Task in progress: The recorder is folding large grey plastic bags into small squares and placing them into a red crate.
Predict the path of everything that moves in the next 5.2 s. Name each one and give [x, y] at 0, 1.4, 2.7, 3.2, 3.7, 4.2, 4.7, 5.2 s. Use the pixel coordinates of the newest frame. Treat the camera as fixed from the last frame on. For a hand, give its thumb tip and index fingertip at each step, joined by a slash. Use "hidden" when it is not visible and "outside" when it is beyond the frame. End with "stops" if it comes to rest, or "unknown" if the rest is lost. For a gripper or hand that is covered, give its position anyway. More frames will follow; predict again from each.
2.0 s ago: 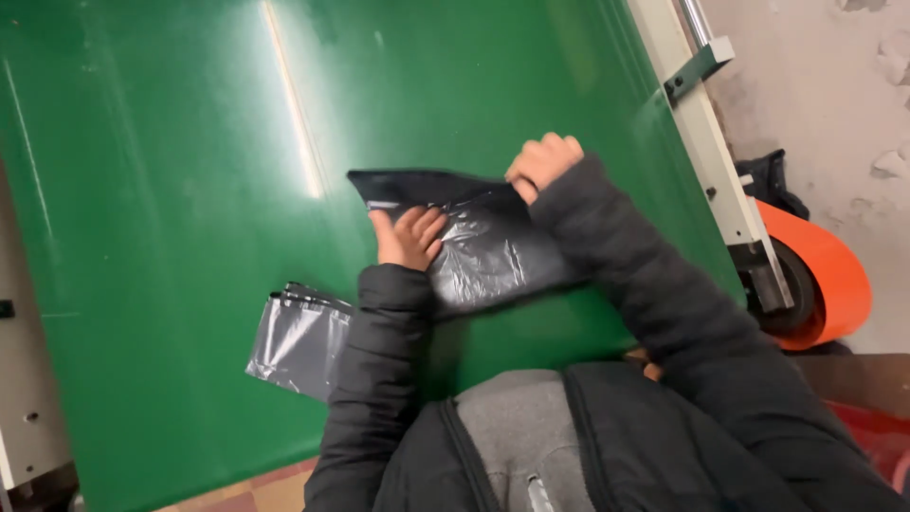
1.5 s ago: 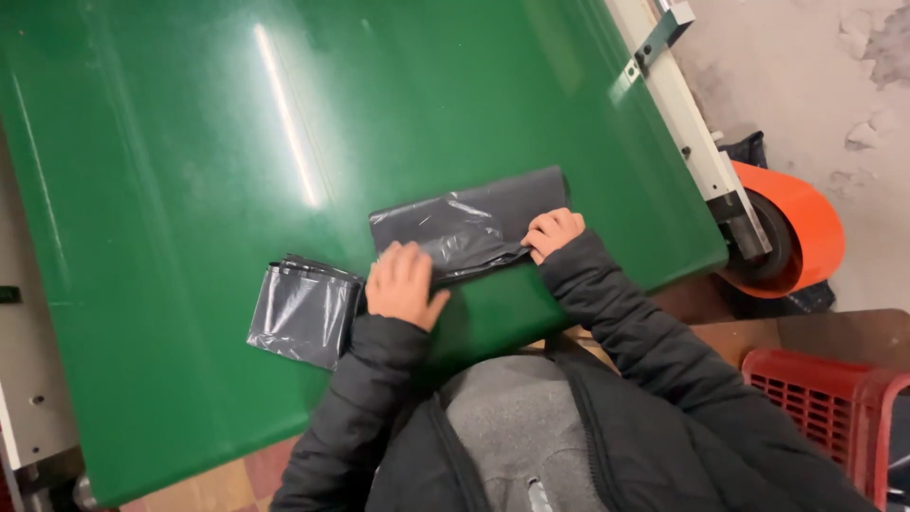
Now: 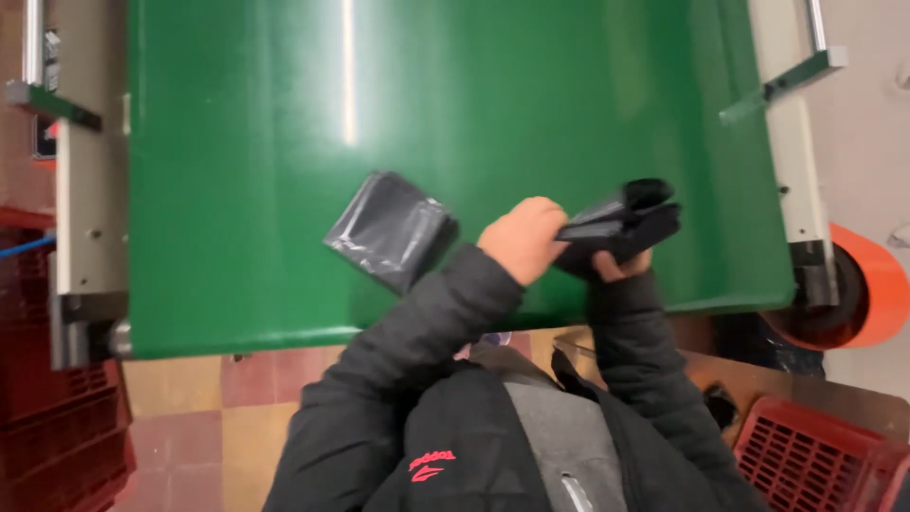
grey plastic bag: [619, 232] [648, 424] hidden hidden hidden hidden hidden hidden
grey plastic bag: [391, 230] [658, 450] hidden hidden hidden hidden hidden hidden
grey plastic bag: hidden hidden outside outside [320, 252] [328, 310] [363, 262] [376, 212]
left hand: [564, 243]/[561, 220] [633, 403]/[676, 403] [551, 405]/[535, 409] [374, 357]/[358, 357] [383, 284]/[356, 239] [327, 426]/[329, 402] [282, 233]/[276, 223] [298, 139]/[280, 130]
right hand: [596, 252]/[614, 213] [649, 441]/[699, 405] [770, 465]/[783, 463] [425, 384]/[437, 337] [416, 385]/[420, 328] [442, 398]/[426, 387] [456, 245]/[460, 231] [418, 157]/[425, 125]

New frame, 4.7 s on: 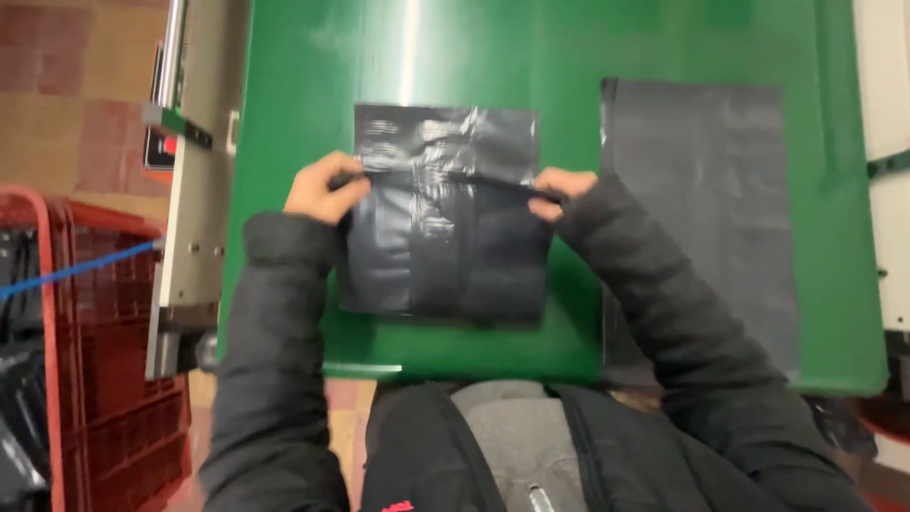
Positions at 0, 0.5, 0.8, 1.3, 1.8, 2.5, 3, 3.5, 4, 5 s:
grey plastic bag: [445, 220] [450, 179] [451, 169] [465, 222] [506, 261] [486, 269] [445, 281] stops
grey plastic bag: [700, 213] [700, 213] [700, 213] [700, 213] [700, 213] [700, 213] [654, 265] [641, 211] [623, 208] [642, 208]
left hand: [367, 191]/[361, 182] [377, 111]/[361, 102] [413, 146]/[423, 151] [378, 205]/[381, 183] [469, 318]/[466, 311] [495, 286]/[474, 268] [609, 415]/[653, 403] [608, 224]/[607, 222] [566, 149]/[553, 142] [596, 213]/[574, 180]
right hand: [532, 213]/[537, 200] [492, 131]/[500, 99] [497, 124]/[498, 106] [527, 264]/[517, 256] [464, 318]/[455, 299] [556, 330]/[545, 331] [684, 430]/[671, 416] [753, 236]/[749, 216] [674, 141]/[687, 105] [699, 255]/[696, 240]

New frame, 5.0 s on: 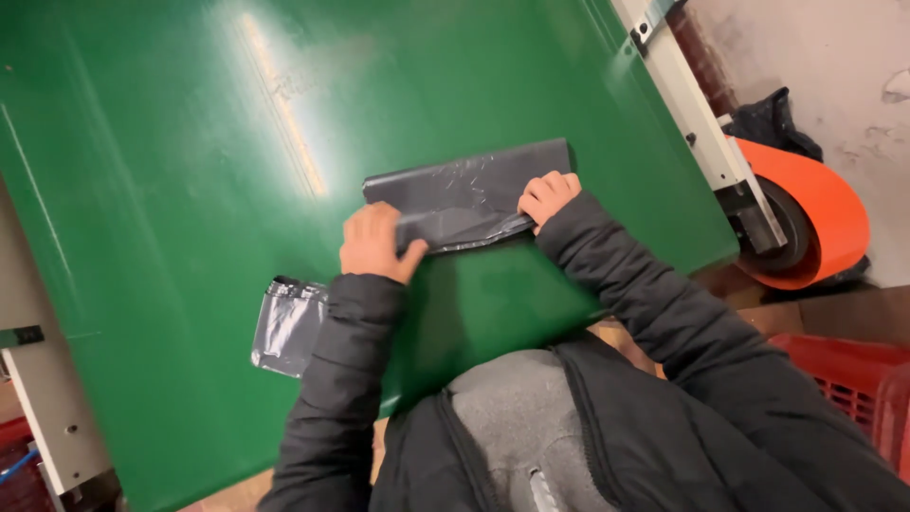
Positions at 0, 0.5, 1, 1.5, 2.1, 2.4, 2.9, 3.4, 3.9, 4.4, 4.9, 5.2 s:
grey plastic bag: [290, 327] [290, 327] [290, 327] [290, 327] [343, 332] [353, 346] outside outside hidden hidden hidden hidden
grey plastic bag: [466, 196] [496, 263] [509, 239] [464, 315] [349, 313] [357, 329] [629, 484] outside outside hidden hidden hidden
left hand: [407, 230]/[372, 205] [480, 298]/[479, 301] [477, 230]/[456, 226] [425, 339]/[400, 326] [312, 311]/[280, 303] [345, 324]/[327, 307] [630, 507]/[665, 508] [603, 447]/[614, 424] [548, 446]/[541, 426] [347, 454]/[343, 464] [293, 457]/[261, 444] [304, 449]/[261, 419]
right hand: [536, 221]/[524, 210] [492, 323]/[476, 313] [541, 242]/[533, 234] [486, 313]/[488, 268] [373, 325]/[400, 273] [374, 351]/[390, 283] [672, 503]/[701, 484] outside outside [427, 434]/[432, 394] [347, 446]/[318, 408] [358, 439]/[329, 402]

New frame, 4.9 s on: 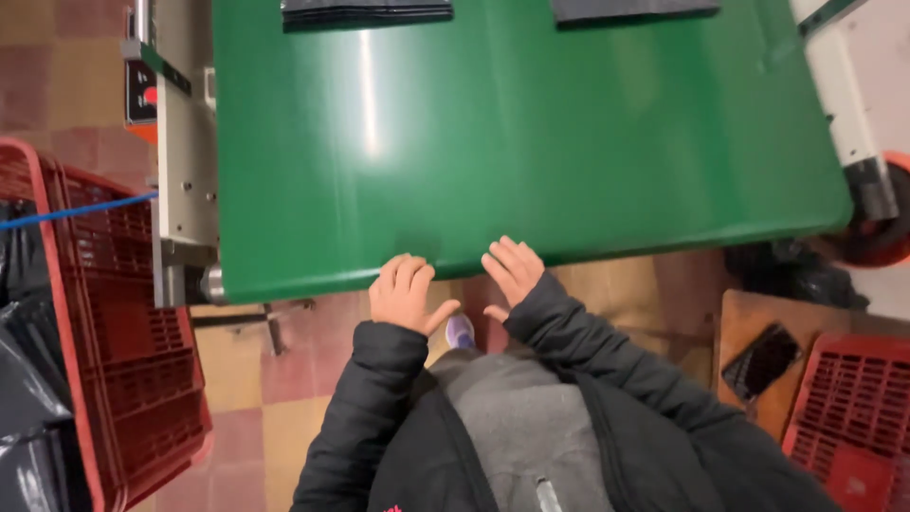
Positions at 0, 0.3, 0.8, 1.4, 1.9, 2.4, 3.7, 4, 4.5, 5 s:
grey plastic bag: [367, 13] [367, 13] [436, 188] [492, 208] [460, 218] [462, 200] [520, 253] [535, 263] [551, 251] [489, 211]
grey plastic bag: [634, 10] [634, 10] [634, 10] [634, 10] [634, 10] [634, 10] [634, 10] [634, 10] [634, 10] [721, 186]
left hand: [453, 301]/[432, 278] [448, 306]/[428, 260] [446, 329]/[436, 281] [420, 331]/[419, 315] [373, 165]/[363, 164] [456, 193]/[445, 176] [471, 311]/[457, 251] [498, 334]/[495, 322] [507, 247]/[487, 251] [647, 326]/[675, 311]
right hand: [488, 313]/[486, 260] [495, 312]/[494, 259] [509, 310]/[489, 266] [582, 298]/[571, 286] [501, 144]/[503, 127] [490, 137]/[491, 121] [548, 250]/[571, 201] [498, 332]/[489, 301] [567, 289]/[564, 277] [716, 355]/[694, 349]

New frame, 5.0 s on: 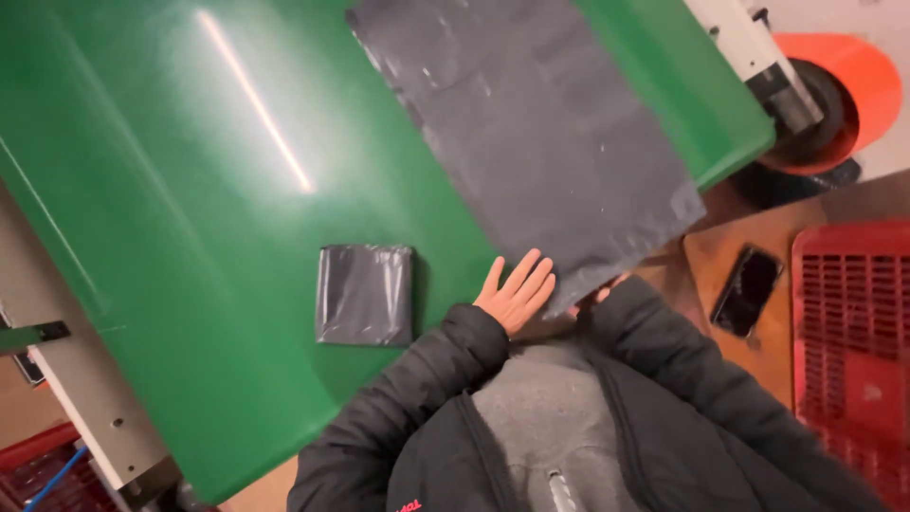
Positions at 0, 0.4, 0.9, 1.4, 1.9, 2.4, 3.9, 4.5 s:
grey plastic bag: [365, 294] [365, 294] [365, 294] [365, 294] [365, 294] [365, 294] [365, 294] [342, 264]
grey plastic bag: [526, 142] [487, 167] [460, 173] [471, 180] [470, 175] [472, 160] [516, 163] [412, 233]
left hand: [528, 301]/[544, 278] [494, 262]/[501, 243] [348, 131]/[339, 136] [378, 107]/[350, 103] [332, 163]/[378, 146] [443, 202]/[435, 185] [422, 201]/[401, 203] [328, 247]/[292, 230]
right hand: [628, 294]/[606, 295] [660, 205]/[644, 193] [465, 37]/[463, 4] [445, 45]/[445, 24] [509, 118]/[506, 108] [522, 139]/[516, 135] [485, 185]/[480, 147] [366, 258]/[382, 206]

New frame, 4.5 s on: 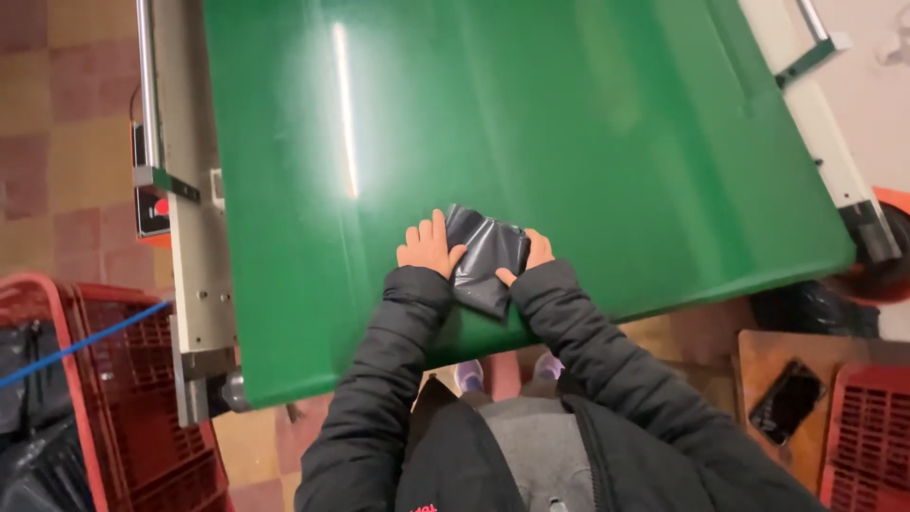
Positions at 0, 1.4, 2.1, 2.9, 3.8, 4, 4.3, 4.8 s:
grey plastic bag: [481, 267] outside hidden hidden hidden hidden hidden hidden
grey plastic bag: [485, 256] outside hidden hidden hidden hidden hidden hidden
grey plastic bag: hidden hidden [517, 104] [415, 242] [438, 246] [430, 242] [429, 240] [450, 243]
left hand: [464, 246]/[436, 218] [864, 458]/[888, 456] [716, 428]/[722, 418] [464, 312]/[437, 268] [339, 221]/[337, 219] [334, 203]/[329, 202] [339, 203]/[324, 199] [331, 233]/[396, 220]
right hand: [499, 269]/[531, 227] outside [901, 445]/outside [496, 334]/[476, 313] [495, 195]/[497, 181] [463, 175]/[463, 161] [453, 180]/[453, 151] [500, 219]/[497, 214]

